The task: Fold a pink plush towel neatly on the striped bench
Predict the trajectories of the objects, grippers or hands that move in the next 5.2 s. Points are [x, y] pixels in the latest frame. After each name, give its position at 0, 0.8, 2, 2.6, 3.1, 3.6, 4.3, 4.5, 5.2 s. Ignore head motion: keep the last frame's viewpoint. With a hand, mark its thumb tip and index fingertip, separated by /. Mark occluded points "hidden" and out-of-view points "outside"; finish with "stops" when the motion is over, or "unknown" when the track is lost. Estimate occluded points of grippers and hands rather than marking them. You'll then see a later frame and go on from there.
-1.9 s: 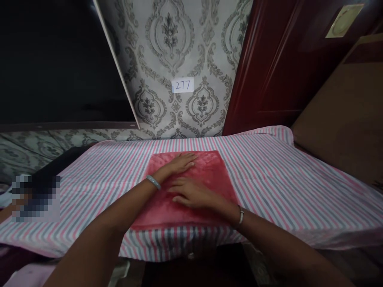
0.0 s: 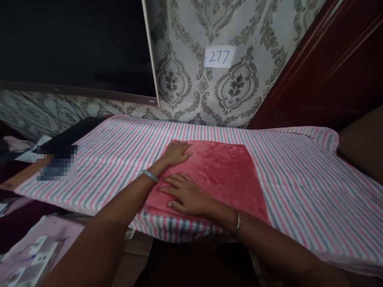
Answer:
left hand: [191, 153]/[191, 144] [194, 156]/[195, 144] [231, 221]/[238, 198] [232, 216]/[237, 195] [229, 150]/[228, 145] [224, 155]/[220, 148] [190, 143]/[189, 141] [188, 142]/[189, 141] [226, 183]/[225, 167]
right hand: [166, 207]/[159, 190] [198, 192]/[188, 185] [216, 148]/[213, 143] [231, 132]/[226, 124] [247, 140]/[243, 129] [243, 141]/[240, 134] [249, 141]/[241, 136] [248, 141]/[240, 136] [240, 145]/[235, 141]

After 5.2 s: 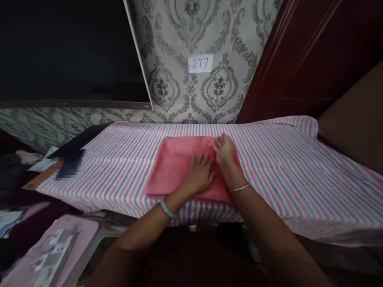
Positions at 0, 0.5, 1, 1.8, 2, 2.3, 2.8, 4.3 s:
left hand: [213, 169]/[212, 156] [185, 172]/[183, 159] [174, 171]/[169, 159] [218, 144]/[218, 138] [218, 148]/[217, 141] [216, 147]/[214, 141] [178, 138]/[175, 140] [174, 137]/[174, 139]
right hand: [225, 137]/[221, 134] [223, 143]/[219, 141] [221, 143]/[218, 140] [235, 135]/[232, 130] [230, 137]/[228, 133] [229, 137]/[228, 132] unknown

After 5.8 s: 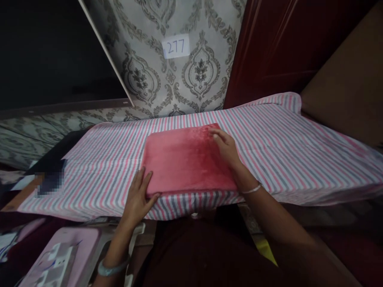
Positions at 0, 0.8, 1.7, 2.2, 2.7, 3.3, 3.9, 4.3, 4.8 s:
pink plush towel: [187, 159] [187, 159] [187, 123] [179, 121] [186, 156] [181, 154] stops
left hand: [156, 190]/[152, 171] [141, 188]/[147, 174] [122, 99]/[117, 87] [111, 87]/[108, 76] [156, 122]/[153, 121] [180, 135]/[177, 129] [161, 135]/[156, 132] stops
right hand: [214, 135]/[210, 132] [228, 188]/[227, 167] [254, 95]/[253, 91] [240, 63]/[241, 66] [212, 114]/[209, 114] [196, 130]/[197, 127] [197, 131]/[197, 127] [196, 132]/[196, 127] [199, 129]/[198, 125]

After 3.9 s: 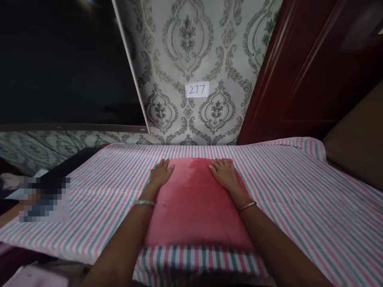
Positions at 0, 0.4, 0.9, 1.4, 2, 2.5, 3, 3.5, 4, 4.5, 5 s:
pink plush towel: [197, 202] [197, 202] [197, 202] [197, 202] [197, 202] [197, 202] [197, 202] [197, 202] [197, 202] [196, 199] [199, 186]
left hand: [172, 165]/[168, 159] [171, 166]/[167, 160] [169, 166]/[165, 159] [208, 166]/[207, 157] [173, 164]/[170, 158] [174, 164]/[170, 159] [175, 165]/[171, 159] [176, 164]/[172, 159] [173, 162]/[167, 156] [169, 160]/[164, 160] [160, 140]/[159, 140]

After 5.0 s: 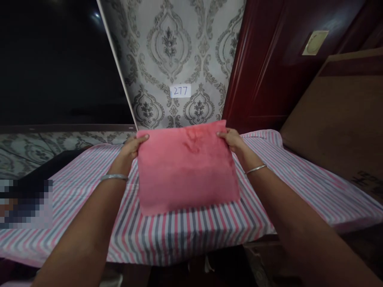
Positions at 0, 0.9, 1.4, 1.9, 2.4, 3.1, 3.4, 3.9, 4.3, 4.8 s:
pink plush towel: [187, 167] [193, 141] [197, 169] [197, 187] stops
left hand: [150, 136]/[149, 137] [151, 112]/[147, 115] [147, 177]/[149, 172] [148, 220]/[154, 213] [193, 206]/[191, 186] [227, 229]/[227, 205] [224, 230]/[230, 208] [224, 228]/[230, 208] [216, 215]/[223, 202] [207, 159]/[206, 154]
right hand: [215, 134]/[214, 133] [234, 116]/[236, 115] [241, 167]/[240, 164] [263, 204]/[251, 196] [206, 201]/[199, 187] [206, 184]/[195, 175] [201, 175]/[193, 166] [202, 166]/[199, 157] [200, 158]/[195, 151] [224, 150]/[223, 146]

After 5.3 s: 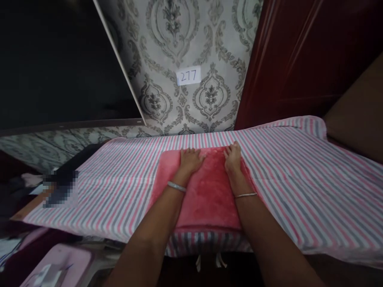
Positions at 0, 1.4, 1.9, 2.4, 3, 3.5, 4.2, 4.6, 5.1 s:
pink plush towel: [201, 187] [198, 189] [207, 201] [209, 189] [197, 179] stops
left hand: [204, 155]/[200, 151] [163, 171]/[160, 162] [166, 190]/[161, 167] [162, 177]/[159, 166] [187, 191]/[181, 173] [186, 193]/[182, 176] [158, 209]/[169, 193] [199, 218]/[203, 198] [199, 220]/[205, 203]
right hand: [235, 144]/[234, 141] [246, 180]/[247, 170] unknown

